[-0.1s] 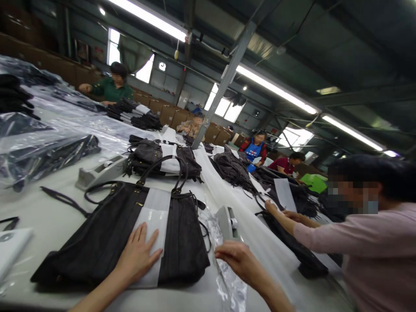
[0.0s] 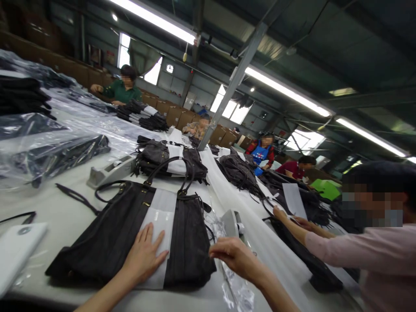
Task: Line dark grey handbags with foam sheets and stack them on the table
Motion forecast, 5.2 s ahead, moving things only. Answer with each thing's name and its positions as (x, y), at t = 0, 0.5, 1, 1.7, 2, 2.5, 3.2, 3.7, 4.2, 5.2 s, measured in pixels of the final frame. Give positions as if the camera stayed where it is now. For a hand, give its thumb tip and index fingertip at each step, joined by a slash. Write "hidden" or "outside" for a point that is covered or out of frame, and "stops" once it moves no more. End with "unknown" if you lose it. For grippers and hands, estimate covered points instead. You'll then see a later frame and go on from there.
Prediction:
right hand: (212, 252)/(210, 260) (164, 205)/(161, 207) (158, 205)/(163, 197) (173, 191)/(172, 198) (254, 225)/(253, 235) unknown

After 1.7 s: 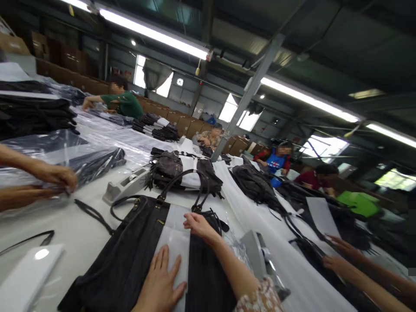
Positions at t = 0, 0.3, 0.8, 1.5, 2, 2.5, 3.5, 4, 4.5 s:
dark grey handbag with foam band: (162, 258) (162, 258) (162, 258) (162, 258) (162, 258) (162, 258) (162, 258) (162, 258) (166, 244)
left hand: (183, 281)/(179, 254) (180, 285)/(177, 259) (179, 284)/(177, 260) (177, 285)/(177, 261) (178, 283)/(177, 259) (182, 279)/(178, 252) (181, 278)/(180, 251) (172, 264)/(178, 248) (157, 230)/(157, 213)
right hand: (188, 211)/(186, 217) (284, 258)/(284, 269) unknown

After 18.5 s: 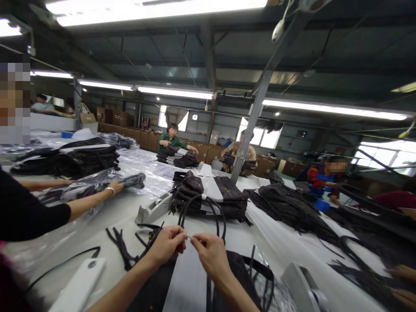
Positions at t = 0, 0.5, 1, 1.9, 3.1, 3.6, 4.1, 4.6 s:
white hang tag in clear sleeve: (194, 296) (194, 272) (181, 258) (183, 267) (164, 244) (172, 243) (171, 244) (178, 221)
left hand: (188, 232)/(186, 241) (183, 232)/(177, 230) (181, 225)/(178, 229) (179, 225)/(178, 228) (171, 213)/(172, 214) (174, 216)/(173, 219) (165, 208)/(168, 208) (169, 209)/(172, 211)
right hand: (193, 236)/(195, 251) (194, 240)/(192, 248) (182, 235)/(187, 242) (176, 228)/(174, 236) (173, 218)/(174, 224) (177, 215)/(177, 221) (177, 243)/(162, 237) (173, 221)/(171, 221)

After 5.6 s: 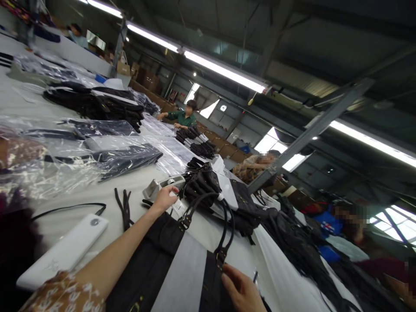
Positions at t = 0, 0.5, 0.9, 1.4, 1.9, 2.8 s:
dark grey buckled handbag with foam band: (182, 277) (182, 277) (182, 277) (182, 262) (180, 265) (178, 299)
white hang tag in clear sleeve: (177, 206) (148, 251) (153, 255) (153, 255) (153, 255) (156, 261)
left hand: (175, 198)/(178, 193) (144, 257)/(151, 255) (186, 236)/(186, 226) (187, 223)/(182, 226) (185, 229)/(186, 221) (167, 256)/(171, 245)

